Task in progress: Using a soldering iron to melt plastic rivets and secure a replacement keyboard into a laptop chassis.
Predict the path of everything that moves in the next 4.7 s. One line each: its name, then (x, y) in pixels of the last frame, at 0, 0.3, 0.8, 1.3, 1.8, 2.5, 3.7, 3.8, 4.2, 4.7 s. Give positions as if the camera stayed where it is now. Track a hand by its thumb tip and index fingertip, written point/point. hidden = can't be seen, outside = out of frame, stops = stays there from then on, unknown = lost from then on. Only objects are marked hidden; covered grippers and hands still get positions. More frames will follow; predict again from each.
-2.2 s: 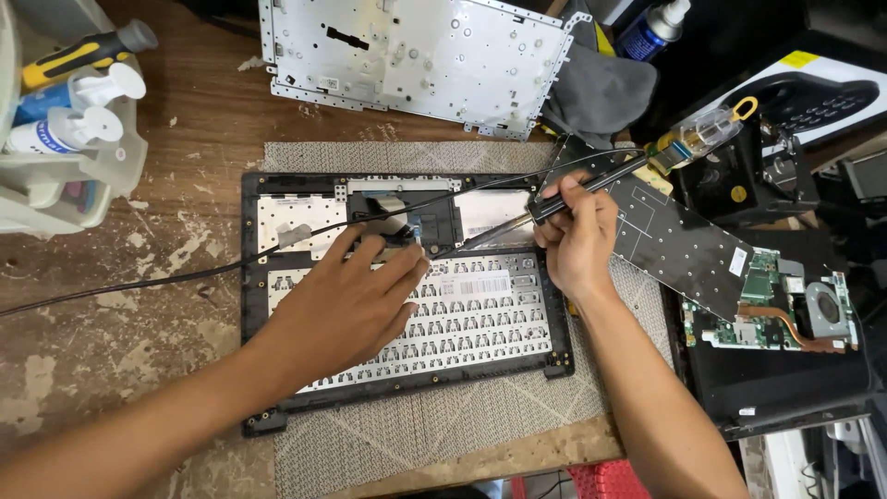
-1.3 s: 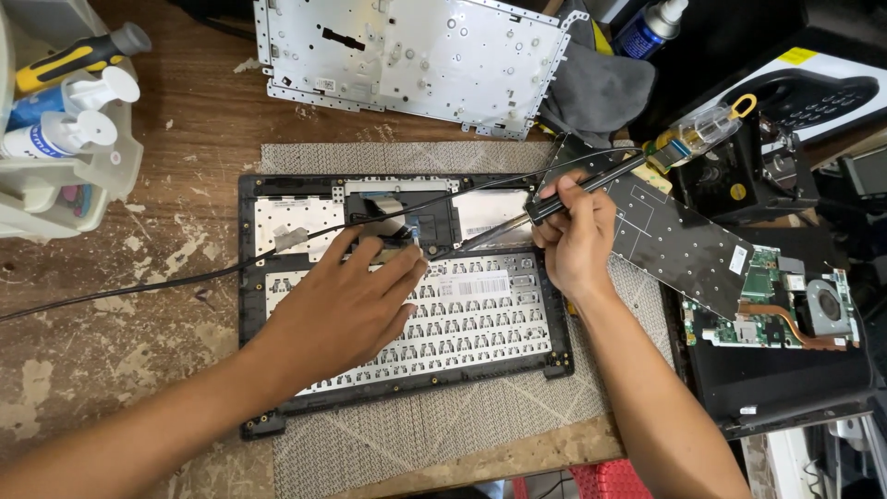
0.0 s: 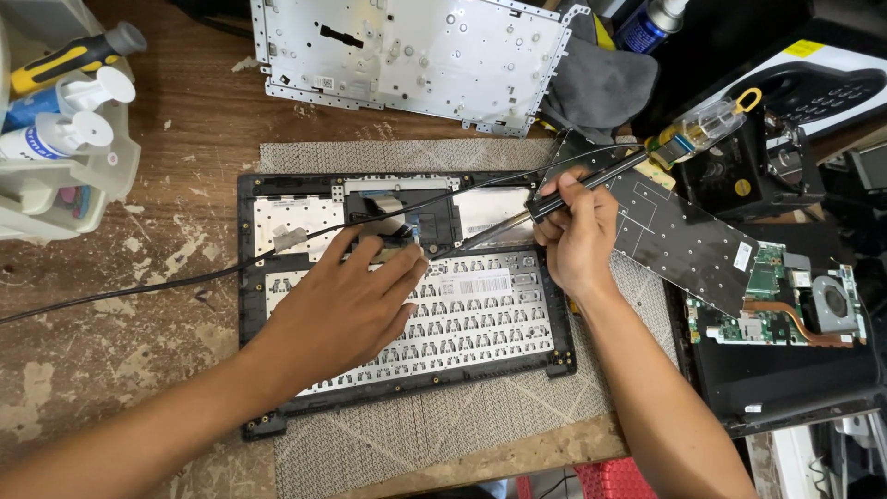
black soldering iron: (546, 205) (546, 204) (546, 205) (552, 205) (557, 211) (535, 224) stops
black laptop chassis with silver-backed keyboard: (405, 292) (405, 292) (405, 292) (405, 292) (405, 292) (403, 293) (394, 257) stops
left hand: (417, 311)/(420, 257) (417, 311)/(419, 259) (416, 311)/(421, 258) (415, 312)/(423, 256) (400, 317)/(397, 287) (388, 331)/(399, 313) (404, 384)/(424, 299) stops
right hand: (566, 177)/(548, 197) (565, 178)/(549, 196) (565, 178)/(549, 198) (572, 180)/(557, 198) (575, 182)/(561, 201) (551, 194)/(539, 214) stops

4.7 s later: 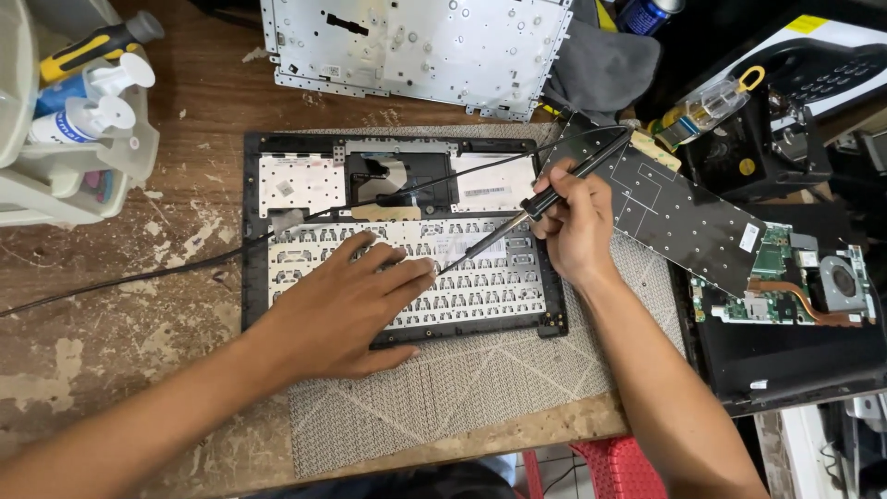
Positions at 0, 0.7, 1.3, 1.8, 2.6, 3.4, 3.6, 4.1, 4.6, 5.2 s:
black soldering iron: (539, 202) (554, 205) (556, 225) (535, 232) (546, 218) (540, 228) (514, 237) (492, 244) (493, 248) (485, 250)
black laptop chassis with silver-backed keyboard: (403, 237) (403, 239) (397, 250) (390, 257) (398, 245) (390, 259) (387, 260) (376, 256) stops
left hand: (421, 356)/(431, 279) (423, 355)/(440, 283) (406, 364)/(412, 309) (394, 370)/(390, 303) (438, 372)/(438, 306) (390, 363)/(379, 309) (368, 369)/(346, 311) (365, 370)/(361, 306) (366, 368)/(362, 305) (364, 368)/(359, 313)
right hand: (554, 175)/(542, 196) (569, 173)/(555, 194) (571, 192)/(562, 214) (554, 202)/(540, 221) (559, 190)/(548, 208) (559, 201)/(549, 217) (536, 213)/(518, 228) (513, 222)/(495, 237) (515, 223)/(499, 238) (508, 228)/(490, 239)

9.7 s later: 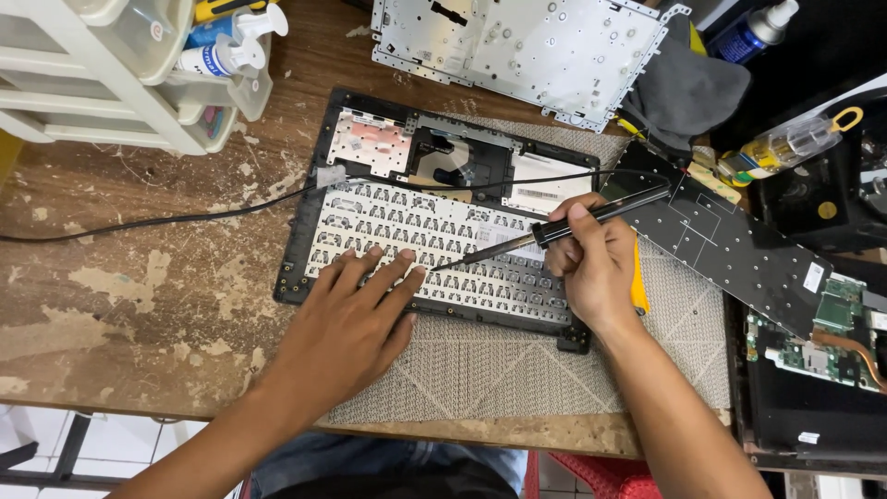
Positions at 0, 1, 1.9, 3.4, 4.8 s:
black soldering iron: (552, 231) (579, 229) (573, 239) (515, 150) (512, 167)
black laptop chassis with silver-backed keyboard: (443, 220) (443, 220) (460, 222) (434, 232) (427, 240)
left hand: (414, 322)/(421, 271) (396, 326)/(429, 272) (325, 249)/(321, 218) (344, 179)/(294, 120) (349, 202)/(348, 164)
right hand: (578, 209)/(556, 222) (607, 205)/(587, 219) (601, 212)/(571, 225) (547, 120)/(521, 137) (548, 145)/(519, 151)

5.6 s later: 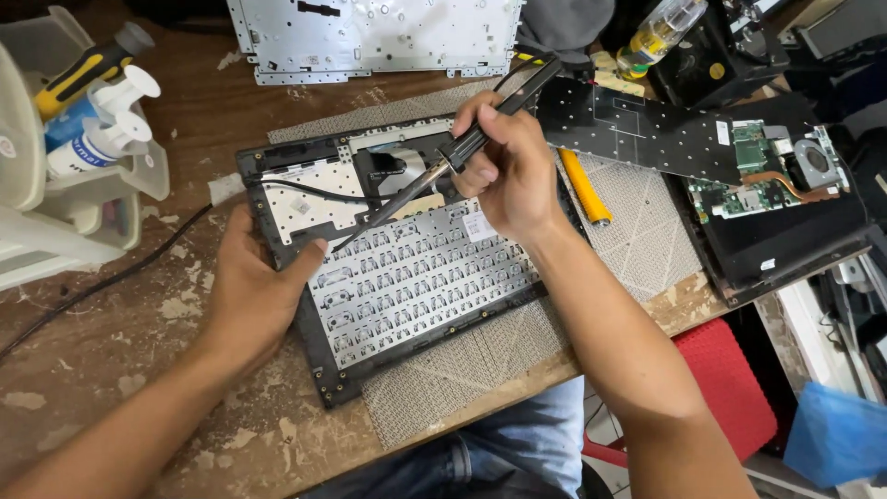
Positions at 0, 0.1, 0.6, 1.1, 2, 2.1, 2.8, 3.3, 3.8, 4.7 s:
black soldering iron: (460, 150) (460, 151) (455, 155) (448, 156) (431, 165) (428, 165) stops
black laptop chassis with silver-backed keyboard: (396, 244) (396, 245) (395, 245) (398, 247) (408, 237) (409, 236) (411, 237) (410, 237) (412, 237) (418, 235)
left hand: (332, 231)/(261, 199) (334, 237)/(250, 205) (323, 243)/(282, 215) (301, 240)/(293, 210) (299, 255)/(296, 207) (299, 257)/(299, 206) (294, 261)/(291, 215) (299, 260)/(293, 217) (294, 262)/(292, 213) (299, 264)/(290, 221)
right hand: (487, 116)/(458, 130) (484, 118)/(454, 134) (483, 119)/(456, 134) (476, 120)/(447, 134) (457, 134)/(432, 145) (454, 136)/(431, 148) (448, 136)/(425, 149) stops

